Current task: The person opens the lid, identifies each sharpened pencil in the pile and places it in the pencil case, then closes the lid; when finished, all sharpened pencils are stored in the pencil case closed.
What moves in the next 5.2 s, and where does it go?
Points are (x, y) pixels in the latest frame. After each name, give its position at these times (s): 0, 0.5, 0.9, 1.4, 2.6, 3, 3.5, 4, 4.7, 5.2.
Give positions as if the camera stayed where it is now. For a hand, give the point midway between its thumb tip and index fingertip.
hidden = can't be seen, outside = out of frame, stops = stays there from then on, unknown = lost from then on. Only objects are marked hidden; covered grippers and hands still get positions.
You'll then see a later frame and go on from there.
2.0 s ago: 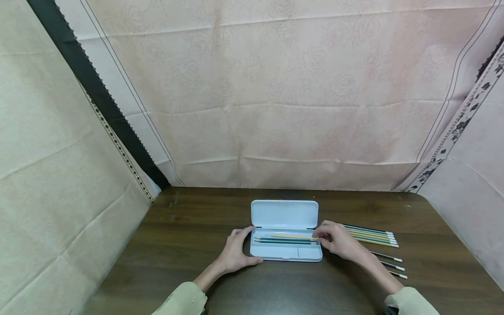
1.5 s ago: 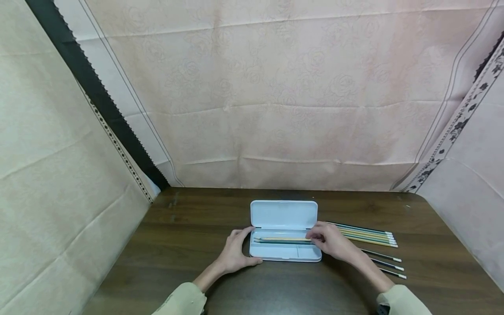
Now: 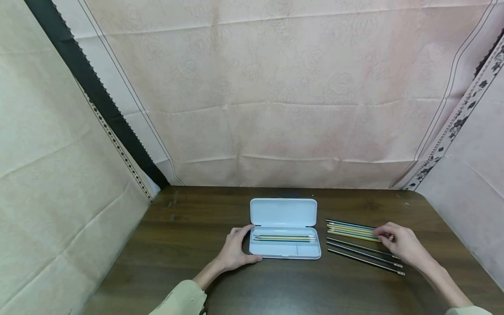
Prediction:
sharpened teal pencil: (361, 234) (361, 234) (361, 234) (361, 234) (361, 235) (360, 235) (355, 235) (347, 234) (336, 234) (323, 234)
right hand: (374, 236) (382, 238) (382, 239) (381, 239) (379, 240) (378, 240) (372, 240) (363, 237) (349, 237) (335, 236)

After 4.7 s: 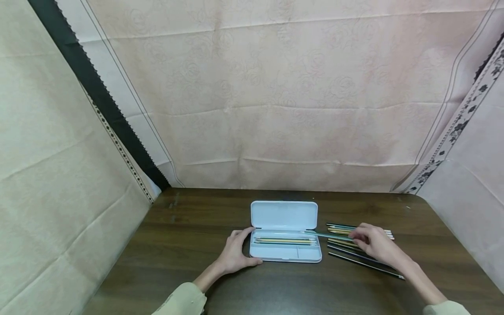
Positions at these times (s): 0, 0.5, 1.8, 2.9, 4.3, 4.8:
sharpened teal pencil: (337, 237) (324, 237) (292, 237) (287, 237) stops
right hand: (349, 240) (336, 238) (307, 239) (321, 233) (376, 239) (376, 240)

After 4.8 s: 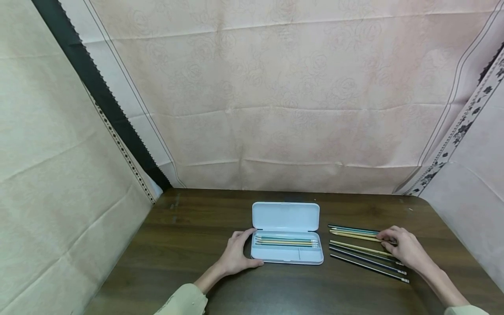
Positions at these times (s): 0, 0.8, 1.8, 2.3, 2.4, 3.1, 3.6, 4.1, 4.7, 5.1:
sharpened yellow pencil: (363, 237) (361, 238) (346, 239) (333, 241) (331, 241) (306, 239) (293, 240) (288, 240) stops
right hand: (378, 242) (377, 243) (357, 242) (344, 243) (341, 244) (322, 242) (311, 243) (304, 243) (315, 237) (350, 234)

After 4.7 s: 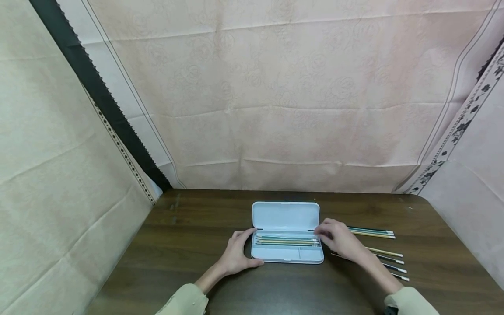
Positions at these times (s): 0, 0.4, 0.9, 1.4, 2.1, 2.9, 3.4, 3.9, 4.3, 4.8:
right hand: (315, 237) (350, 233) (372, 235) (376, 233) (375, 233) (375, 233) (375, 234) (375, 234) (375, 236) (367, 236)

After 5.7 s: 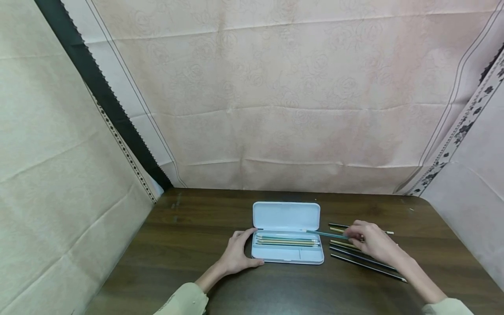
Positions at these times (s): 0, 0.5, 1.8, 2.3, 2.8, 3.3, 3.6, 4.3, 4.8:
sharpened teal pencil: (337, 235) (320, 237) (292, 240) stops
right hand: (344, 239) (328, 240) (302, 243) (298, 244) (299, 243) (316, 222) (324, 209) (317, 208) (318, 213)

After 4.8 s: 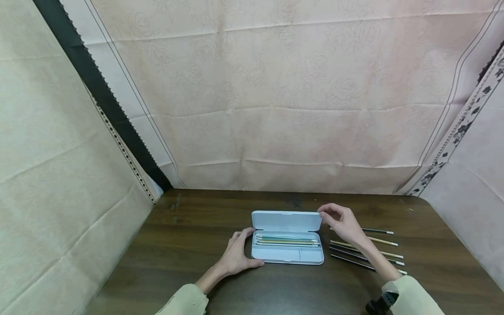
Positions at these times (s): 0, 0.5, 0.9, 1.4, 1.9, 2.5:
left hand: (259, 244) (258, 245) (252, 236) (255, 225) (260, 235) (259, 247)
right hand: (318, 213) (318, 221) (317, 226) (318, 231) (318, 238) (315, 249)

